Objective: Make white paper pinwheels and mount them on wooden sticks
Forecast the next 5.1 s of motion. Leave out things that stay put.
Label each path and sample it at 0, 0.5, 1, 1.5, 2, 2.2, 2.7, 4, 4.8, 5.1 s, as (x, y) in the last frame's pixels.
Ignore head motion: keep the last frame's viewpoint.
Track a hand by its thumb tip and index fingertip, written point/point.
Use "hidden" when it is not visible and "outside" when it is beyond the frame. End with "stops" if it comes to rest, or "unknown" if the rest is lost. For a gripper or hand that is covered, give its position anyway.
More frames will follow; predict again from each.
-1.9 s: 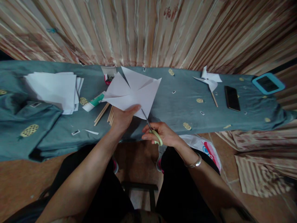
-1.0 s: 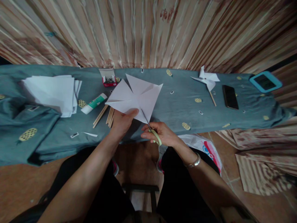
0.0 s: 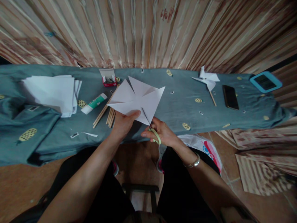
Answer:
white paper square with diagonal cuts: (137, 100) (138, 101) (140, 102) (140, 103) (140, 103) (140, 103) (140, 104) (146, 110) (145, 114) (146, 114)
green-handled scissors: (151, 128) (151, 128) (153, 129) (153, 129) (154, 129) (154, 129) (153, 129) (187, 111) stops
left hand: (141, 112)/(135, 102) (142, 114)/(136, 103) (143, 114)/(137, 104) (143, 115)/(136, 104) (143, 115)/(137, 104) (143, 116)/(137, 104) (143, 116)/(138, 105) (150, 120)/(143, 110) (136, 122)/(126, 103) (131, 126)/(132, 111)
right hand: (139, 137)/(141, 123) (139, 136)/(144, 125) (140, 134)/(143, 125) (140, 134)/(143, 126) (140, 134)/(146, 129) (140, 134)/(145, 129) (140, 134)/(142, 127) (184, 114)/(191, 103) (188, 112)/(193, 104) (187, 112)/(193, 108)

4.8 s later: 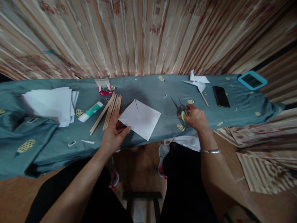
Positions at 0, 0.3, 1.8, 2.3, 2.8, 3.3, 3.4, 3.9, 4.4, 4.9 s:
green and white glue stick: (92, 110) (92, 110) (92, 110) (92, 110) (92, 110) (92, 110) (91, 108) (143, 117) (155, 104) (153, 105)
white glue stick cap: (82, 118) (82, 118) (82, 118) (82, 118) (82, 118) (83, 118) (81, 116) (132, 124) (100, 107) (97, 109)
left hand: (131, 127)/(121, 109) (127, 131)/(127, 117) (145, 134)/(145, 122) (145, 134)/(145, 122) (108, 118)/(103, 103) (88, 116)/(87, 111) (89, 114)/(87, 109) (141, 125)/(141, 117) (109, 108)/(106, 105) (101, 107)/(96, 99)
right hand: (182, 114)/(186, 106) (181, 114)/(186, 110) (150, 115)/(152, 103) (165, 110)/(164, 101) (147, 115)/(145, 107) (146, 115)/(143, 107) (145, 115)/(142, 108) (139, 118)/(137, 117) (154, 101)/(152, 104) (153, 103)/(151, 105)

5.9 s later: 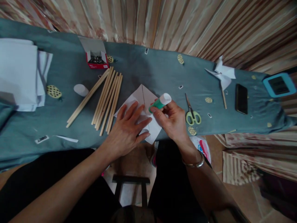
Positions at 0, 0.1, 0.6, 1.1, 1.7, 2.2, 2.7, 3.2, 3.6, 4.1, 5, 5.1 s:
green and white glue stick: (160, 103) (159, 103) (156, 104) (153, 105) (151, 109) (153, 109) (155, 109) (156, 109) (156, 108) (156, 105) (166, 99) (167, 100)
right hand: (152, 109)/(154, 106) (152, 109)/(154, 106) (148, 110)/(151, 106) (146, 111)/(149, 106) (144, 115)/(146, 108) (146, 116)/(147, 110) (148, 116)/(149, 110) (150, 115)/(151, 111) (150, 114)/(151, 110) (148, 111)/(150, 106) (169, 94)/(158, 99) (169, 94)/(159, 98)

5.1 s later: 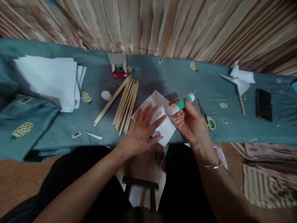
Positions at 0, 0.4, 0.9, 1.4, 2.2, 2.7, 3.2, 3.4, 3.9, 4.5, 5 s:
green and white glue stick: (181, 104) (178, 104) (174, 104) (168, 108) (164, 112) (161, 114) (132, 103) (95, 91) (99, 97) stops
white glue stick cap: (106, 95) (102, 91) (94, 85) (143, 110) (146, 112) (146, 116) (115, 110) (80, 99) (87, 106) stops
left hand: (162, 137)/(165, 118) (116, 100)/(112, 83) (104, 90)/(98, 80) (146, 115)/(142, 103) (149, 118)/(145, 105) (151, 122)/(145, 109) (127, 112)/(121, 102) (95, 97)/(90, 90) (111, 111)/(104, 98) (156, 140)/(160, 128) (157, 132)/(158, 130)
right hand: (184, 98)/(173, 102) (181, 99)/(173, 101) (179, 102)/(172, 102) (174, 110)/(168, 105) (171, 115)/(165, 109) (168, 117)/(162, 113) (163, 122)/(158, 113) (177, 117)/(171, 111) (177, 124)/(172, 118) (173, 138)/(163, 124) (166, 141)/(164, 124)

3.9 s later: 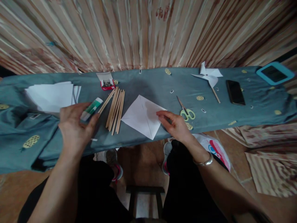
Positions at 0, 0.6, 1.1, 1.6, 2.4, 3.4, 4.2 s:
left hand: (103, 116)/(96, 107) (145, 135)/(146, 125) (143, 128)/(145, 127) (142, 125)/(142, 126) (141, 122)/(140, 127) (141, 122)/(140, 127) (141, 124)/(144, 121)
right hand: (159, 119)/(154, 115) (159, 131)/(148, 121) (152, 134)/(148, 121) (149, 122)/(151, 120) (150, 126)/(144, 120) (149, 125)/(143, 119) (148, 123)/(141, 119)

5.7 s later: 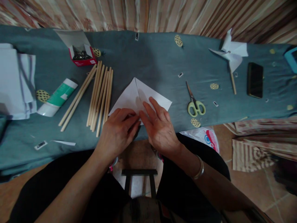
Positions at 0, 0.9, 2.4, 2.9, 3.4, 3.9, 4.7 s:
white paper square with diagonal cuts: (140, 104) (142, 106) (148, 108) stops
left hand: (139, 122)/(141, 119) (140, 125)/(139, 119) (152, 135)/(153, 129) (150, 134)/(151, 132) (150, 136)/(156, 126) (148, 135)/(153, 128) (149, 134)/(152, 126)
right hand: (146, 122)/(136, 114) (161, 98)/(160, 87) (175, 117)/(163, 110) (168, 126)/(161, 119) (158, 121)/(156, 121) (155, 119)/(154, 119) (154, 118)/(153, 119)

